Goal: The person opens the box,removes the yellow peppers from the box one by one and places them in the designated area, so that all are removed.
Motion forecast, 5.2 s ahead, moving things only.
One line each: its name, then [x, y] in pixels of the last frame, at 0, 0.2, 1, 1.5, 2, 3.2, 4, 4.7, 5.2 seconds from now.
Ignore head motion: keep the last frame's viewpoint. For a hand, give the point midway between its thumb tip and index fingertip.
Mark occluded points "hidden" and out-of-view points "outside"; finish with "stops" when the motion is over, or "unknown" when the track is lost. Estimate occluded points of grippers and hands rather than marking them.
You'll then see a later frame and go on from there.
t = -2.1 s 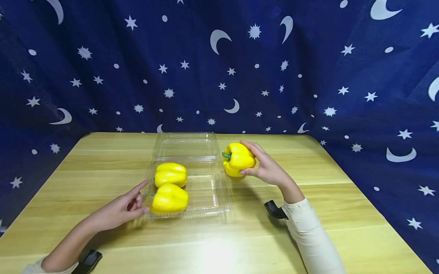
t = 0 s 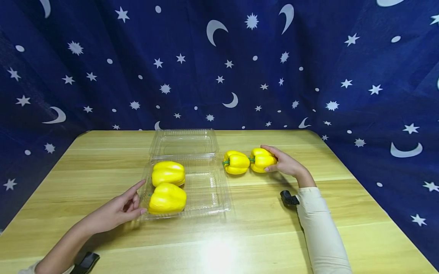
right hand: [268, 159] [268, 159] [270, 157] [271, 156] [273, 155] [226, 149] [180, 146] [170, 165] [171, 170]

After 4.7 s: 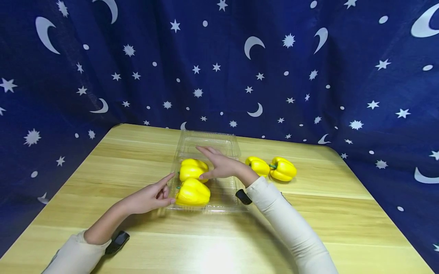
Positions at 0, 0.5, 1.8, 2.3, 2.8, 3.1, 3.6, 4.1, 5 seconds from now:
yellow bell pepper: [193, 170] [193, 170] [201, 161] [214, 159] [229, 160] [237, 163] [249, 167] [261, 173] [271, 184]
right hand: [201, 162] [201, 167] [208, 161] [221, 160] [237, 160] [245, 164] [258, 168] [270, 176] [280, 185]

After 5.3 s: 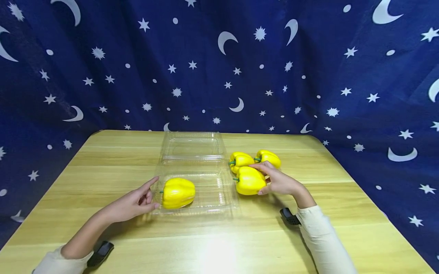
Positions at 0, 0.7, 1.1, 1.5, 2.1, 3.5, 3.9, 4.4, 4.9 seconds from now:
right hand: [259, 181] [256, 186] [256, 185] [257, 186] [258, 186] [244, 168] [222, 169] [192, 184] [186, 190]

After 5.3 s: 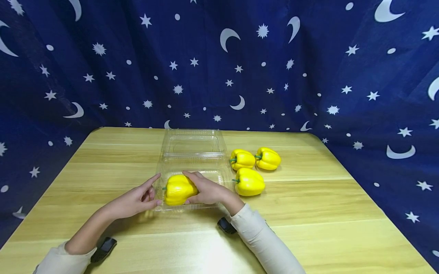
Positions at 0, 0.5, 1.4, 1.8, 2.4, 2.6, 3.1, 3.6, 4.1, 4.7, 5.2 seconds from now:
yellow bell pepper: [180, 190] [182, 186] [198, 176] [210, 173] [234, 167] [238, 164] [260, 162] [284, 172] [285, 177] [279, 180] [279, 179]
right hand: [187, 188] [188, 185] [206, 174] [217, 172] [243, 168] [248, 165] [269, 162] [293, 170] [295, 177] [289, 180] [290, 179]

